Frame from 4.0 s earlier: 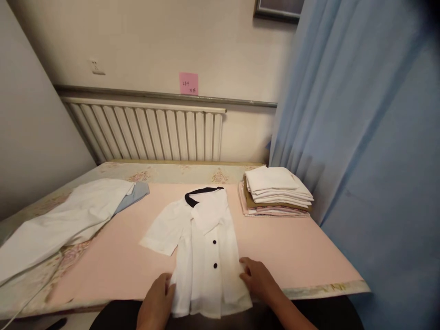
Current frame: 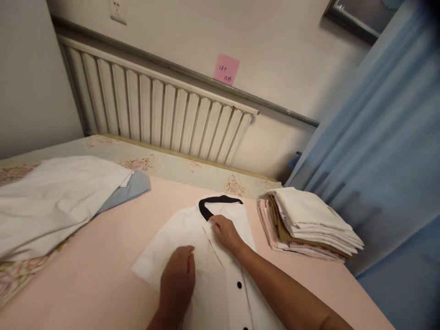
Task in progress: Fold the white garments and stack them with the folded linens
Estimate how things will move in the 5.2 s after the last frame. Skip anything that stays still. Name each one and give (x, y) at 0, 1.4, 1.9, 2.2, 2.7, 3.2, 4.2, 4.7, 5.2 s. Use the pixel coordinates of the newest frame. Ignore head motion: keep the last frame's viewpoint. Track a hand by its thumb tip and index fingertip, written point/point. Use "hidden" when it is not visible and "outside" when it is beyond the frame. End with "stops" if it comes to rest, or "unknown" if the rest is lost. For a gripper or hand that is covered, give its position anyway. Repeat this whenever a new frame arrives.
white shirt with black collar and buttons: (217, 280) (210, 284) (210, 297) (211, 305) (212, 297) (229, 283) (229, 294) stops
left hand: (188, 255)/(191, 249) (159, 231)/(160, 226) (163, 232)/(163, 227) (167, 233)/(166, 227) (165, 232)/(166, 230) (181, 243)/(182, 240) (182, 245)/(185, 242) stops
right hand: (216, 226)/(209, 220) (190, 207)/(187, 205) (198, 222)/(196, 216) (186, 252)/(192, 232) (188, 222)/(183, 219) (241, 230)/(242, 232) (227, 321)/(222, 327) outside outside

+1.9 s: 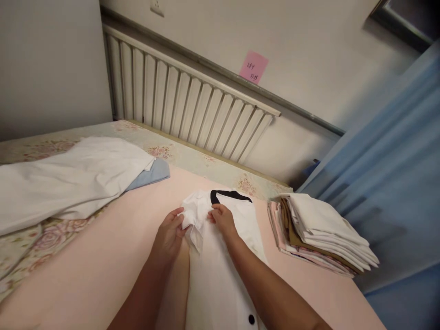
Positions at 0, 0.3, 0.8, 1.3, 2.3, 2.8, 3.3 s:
white shirt with black collar and buttons: (221, 280) (223, 286) (224, 280) (236, 272) (240, 280) stops
left hand: (185, 214)/(183, 210) (188, 216)/(187, 211) (186, 215)/(185, 214) (197, 228)/(198, 225) (198, 230)/(199, 228) stops
right hand: (213, 211)/(211, 206) (203, 235)/(209, 219) (206, 209)/(201, 206) (253, 225)/(254, 228) (238, 302)/(233, 307) outside outside

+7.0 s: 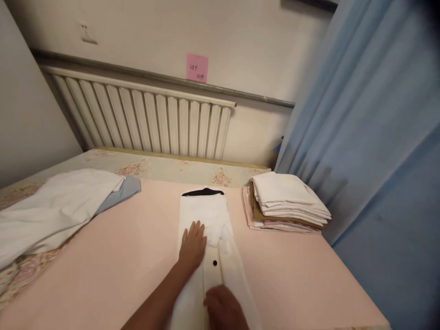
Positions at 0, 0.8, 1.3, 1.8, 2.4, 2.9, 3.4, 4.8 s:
left hand: (202, 236)/(203, 225) (210, 286)/(211, 263) (211, 303)/(214, 279) (214, 277)/(217, 261) (215, 262)/(216, 266) (212, 260)/(213, 264) (210, 261)/(213, 265) (213, 265)/(215, 263)
right hand: (217, 300)/(209, 292) (233, 290)/(229, 272) (233, 290)/(229, 274) (234, 290)/(229, 273) (236, 288)/(229, 272) stops

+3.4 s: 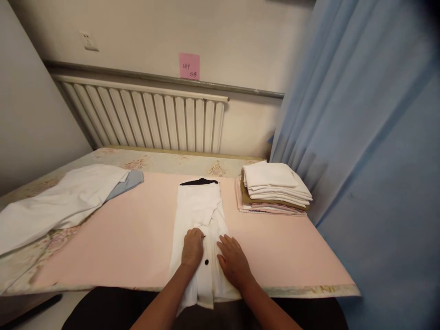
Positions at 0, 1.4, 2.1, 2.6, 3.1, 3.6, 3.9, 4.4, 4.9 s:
left hand: (201, 236)/(203, 239) (203, 239)/(205, 237) (201, 233)/(204, 237) (207, 262)/(209, 262) (204, 262)/(208, 264) (204, 259)/(208, 262) (205, 258)/(207, 262) (205, 263)/(208, 265) (195, 260)/(197, 245)

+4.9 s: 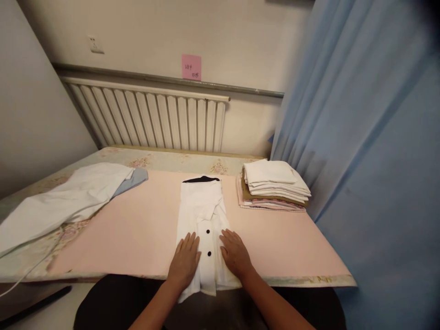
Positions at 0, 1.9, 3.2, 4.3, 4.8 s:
white shirt with black collar and buttons: (203, 230) (201, 256) (208, 225) stops
right hand: (225, 247)/(219, 237) (247, 293)/(229, 286) (225, 231)/(223, 221) (227, 229)/(224, 225) (228, 232)/(225, 228)

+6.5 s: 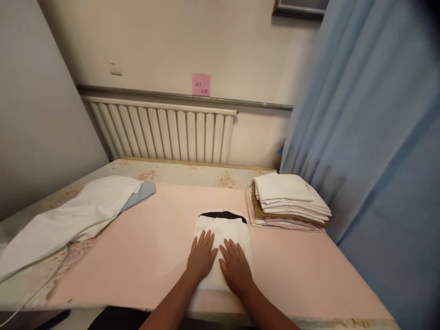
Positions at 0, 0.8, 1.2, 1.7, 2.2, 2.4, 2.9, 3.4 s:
right hand: (222, 259)/(219, 246) (222, 257)/(221, 243) (223, 256)/(222, 243) (223, 256)/(221, 243) (224, 256)/(222, 243) (224, 256)/(222, 243) (227, 259)/(226, 245) (231, 261)/(231, 247)

